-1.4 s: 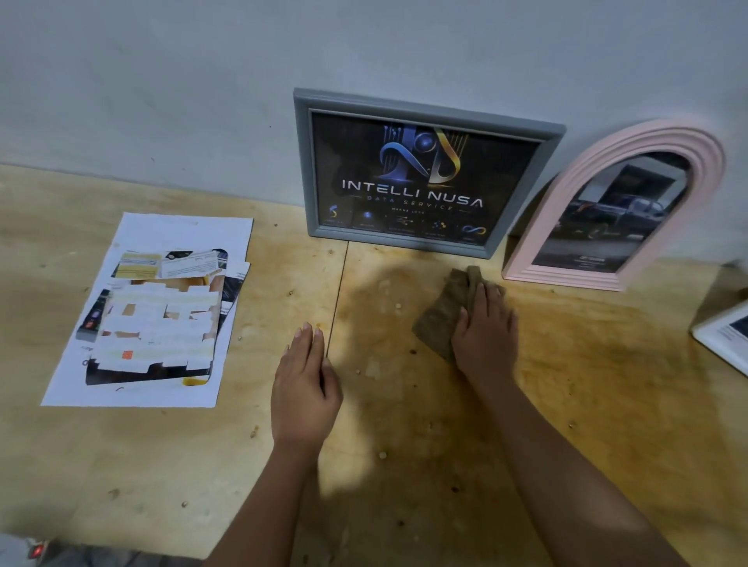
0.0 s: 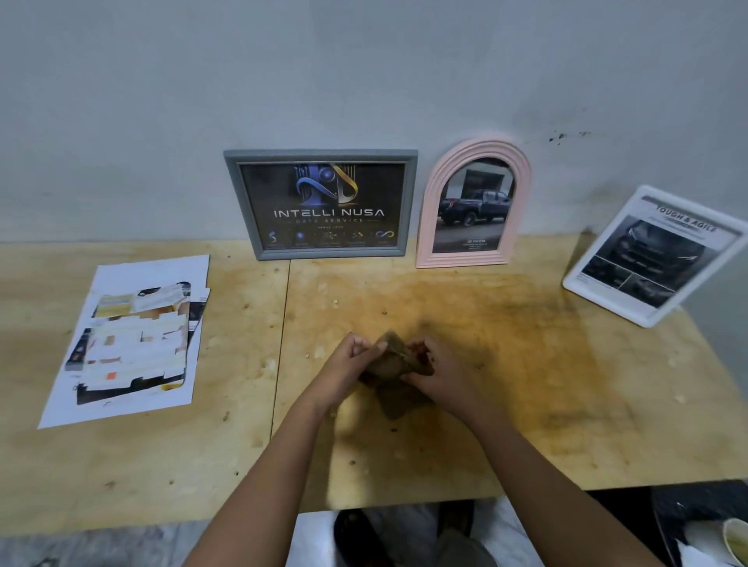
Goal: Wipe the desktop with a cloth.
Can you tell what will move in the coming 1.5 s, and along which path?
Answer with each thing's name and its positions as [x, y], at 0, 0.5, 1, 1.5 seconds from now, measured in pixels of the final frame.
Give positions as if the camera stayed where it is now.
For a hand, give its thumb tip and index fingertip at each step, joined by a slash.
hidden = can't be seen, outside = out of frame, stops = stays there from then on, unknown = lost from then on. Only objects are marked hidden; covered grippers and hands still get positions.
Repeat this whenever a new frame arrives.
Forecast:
brown cloth: [395, 374] [374, 315] [363, 316] [330, 429]
left hand: [384, 345]/[378, 353] [371, 289]/[377, 293] [340, 274]/[344, 283] [289, 394]/[294, 408]
right hand: [400, 374]/[403, 349] [386, 306]/[383, 296] [371, 315]/[376, 314] [350, 420]/[353, 409]

